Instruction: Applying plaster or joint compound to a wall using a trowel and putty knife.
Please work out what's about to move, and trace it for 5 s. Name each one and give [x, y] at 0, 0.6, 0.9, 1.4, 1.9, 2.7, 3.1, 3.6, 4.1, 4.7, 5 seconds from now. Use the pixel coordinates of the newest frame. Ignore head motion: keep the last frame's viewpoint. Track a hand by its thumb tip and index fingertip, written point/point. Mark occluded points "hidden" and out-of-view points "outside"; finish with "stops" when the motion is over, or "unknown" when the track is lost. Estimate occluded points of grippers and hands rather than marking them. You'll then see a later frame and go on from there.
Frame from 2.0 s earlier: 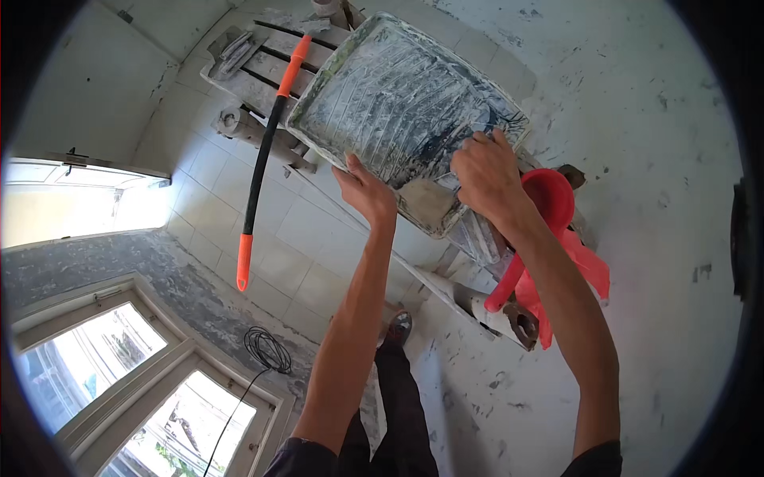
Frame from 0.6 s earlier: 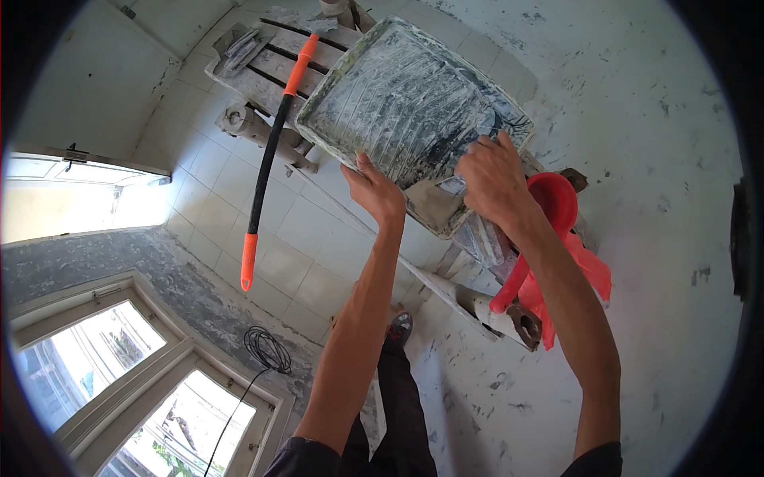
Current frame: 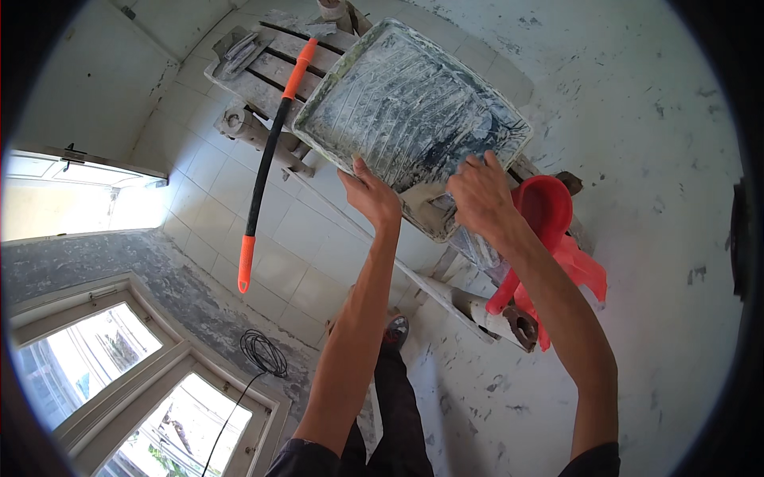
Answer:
metal putty knife: [449, 199] [450, 188] [453, 183] [453, 193] [443, 194] [457, 184] [460, 185] [465, 184] [457, 181] [464, 186] [460, 175]
right hand: [466, 200]/[463, 195] [464, 191]/[461, 186] [464, 185]/[463, 180] [466, 191]/[464, 187] [455, 187]/[455, 185] [469, 178]/[467, 179] [472, 182]/[470, 179] [479, 179]/[475, 177] [470, 182]/[460, 179] [483, 182]/[470, 174] [473, 175]/[470, 170]

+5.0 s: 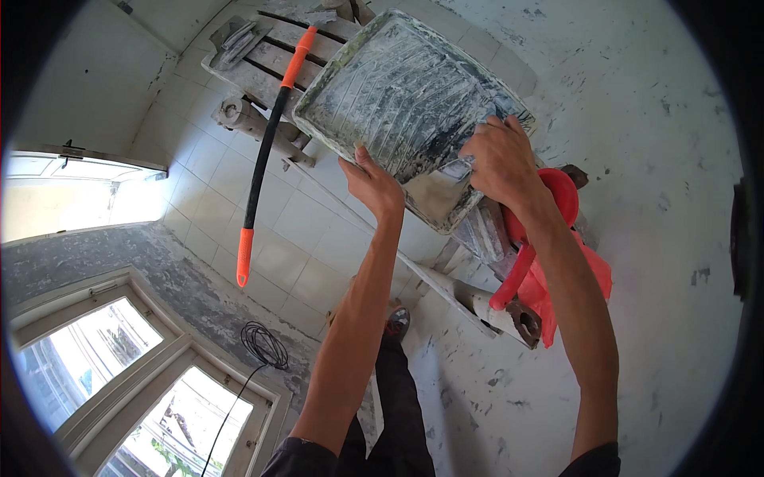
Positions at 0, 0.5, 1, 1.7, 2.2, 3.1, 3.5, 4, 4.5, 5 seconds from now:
metal putty knife: [466, 167] [468, 176] [460, 184] [462, 180] [456, 179] [458, 181] [464, 189] [472, 213] [486, 243] [464, 224]
right hand: [478, 168]/[476, 162] [483, 174]/[478, 167] [475, 181]/[463, 174] [475, 173]/[463, 171] [473, 171]/[460, 168] [478, 177]/[467, 171] [482, 194]/[478, 190] [490, 240]/[471, 216] [513, 280]/[492, 252] [483, 247]/[479, 231]

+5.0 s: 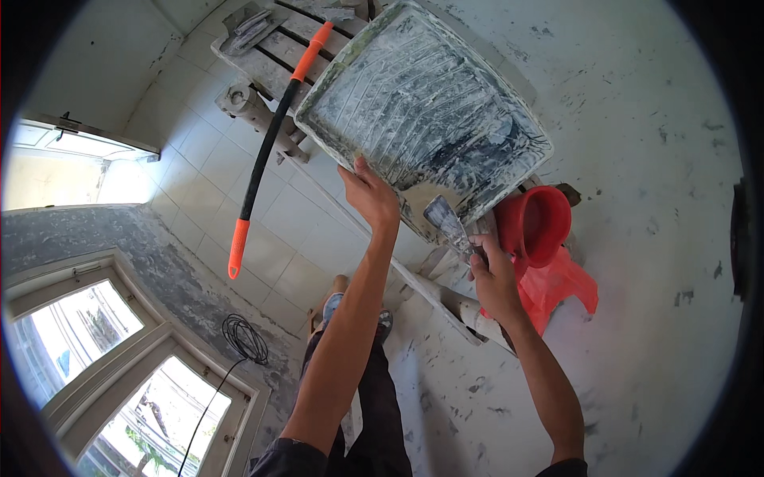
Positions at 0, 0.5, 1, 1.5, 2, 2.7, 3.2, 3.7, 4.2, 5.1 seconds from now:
plaster-stained paint tray: [424, 114] [418, 117] [419, 121] [413, 126] [412, 125] stops
metal putty knife: [457, 234] [478, 257] [495, 194] [482, 198] [469, 197] [459, 179] [463, 178] [461, 187] [459, 184] [455, 191]
left hand: [359, 158]/[356, 162] [355, 154]/[358, 165] [362, 151]/[358, 151] [364, 149]/[359, 153] [365, 147]/[360, 150] stops
right hand: [474, 258]/[471, 242] [498, 276]/[495, 260] [520, 185]/[519, 185] [500, 177]/[491, 176] [485, 180]/[479, 180] [484, 175]/[471, 168] [478, 183]/[467, 176] [478, 191]/[466, 182] [475, 188]/[463, 178] [473, 192]/[460, 185]

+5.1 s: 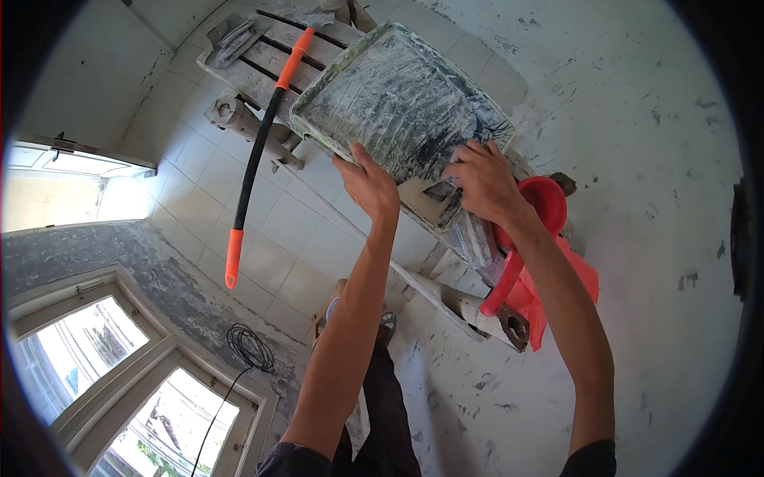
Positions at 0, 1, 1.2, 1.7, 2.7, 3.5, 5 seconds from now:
metal putty knife: [448, 186] [440, 184] [445, 184] [459, 171] [539, 279] [494, 308] hidden
rectangular plastering trowel: [473, 240] [474, 237] [474, 255] [371, 212] [475, 249] [419, 263] outside
left hand: [356, 145]/[340, 154] [475, 243]/[458, 244] [468, 267]/[456, 262] [354, 209]/[364, 193] [431, 245]/[474, 229] [371, 263]/[411, 239] outside/[186, 467]
right hand: [466, 186]/[453, 180] [453, 177]/[444, 174] [458, 178]/[446, 177] [483, 166]/[469, 160] [549, 277]/[555, 285] [523, 314]/[502, 291] [475, 244]/[467, 226]

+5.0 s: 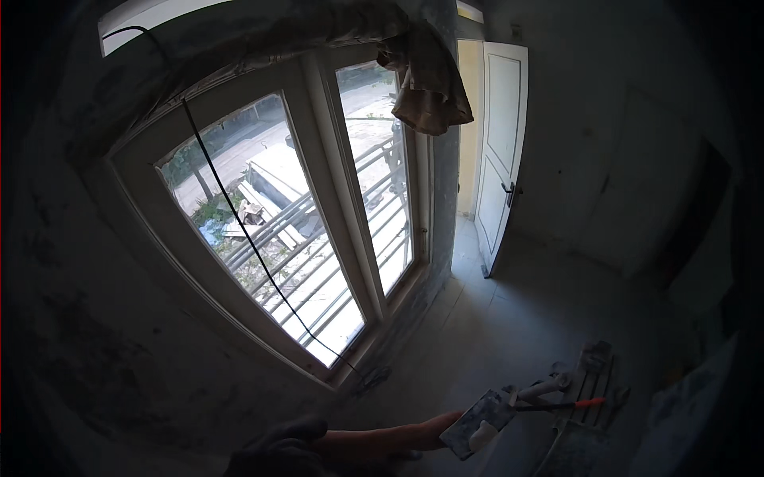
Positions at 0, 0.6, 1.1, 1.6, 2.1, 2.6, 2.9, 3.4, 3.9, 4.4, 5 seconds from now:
rectangular plastering trowel: [477, 425] [478, 467] outside outside outside hidden hidden hidden hidden hidden hidden
left hand: [473, 441]/[485, 428] outside/[481, 473] outside outside outside unknown

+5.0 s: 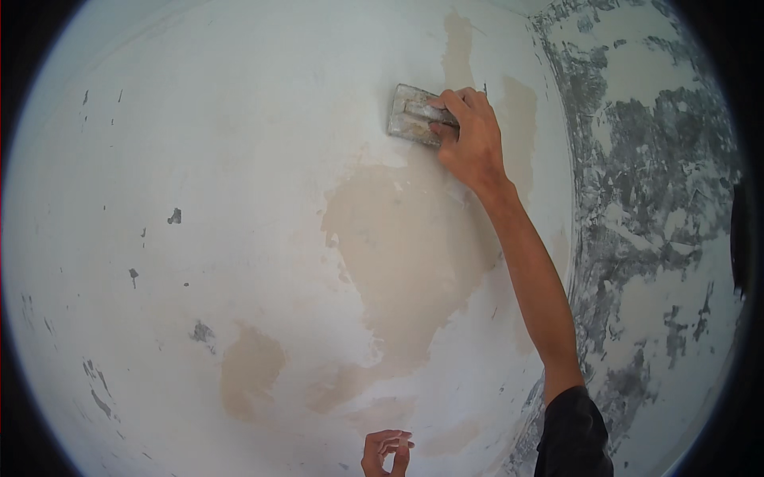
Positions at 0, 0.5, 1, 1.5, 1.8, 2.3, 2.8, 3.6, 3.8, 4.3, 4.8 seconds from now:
rectangular plastering trowel: [426, 117] [434, 174] [473, 52] [482, 85] [504, 45] [495, 54] [483, 91] [442, 170] [441, 123] [428, 188] [426, 110]
left hand: [407, 445]/[405, 436] outside outside outside outside outside/[401, 476] outside outside outside outside outside
right hand: [448, 126]/[439, 105] [458, 183]/[452, 164] [486, 62]/[485, 45] [494, 83]/[495, 69] [509, 51]/[513, 39] [504, 60]/[505, 46] [497, 97]/[497, 82] [468, 175]/[453, 156] [462, 127]/[450, 110] [455, 190]/[439, 173] [445, 124]/[438, 103]

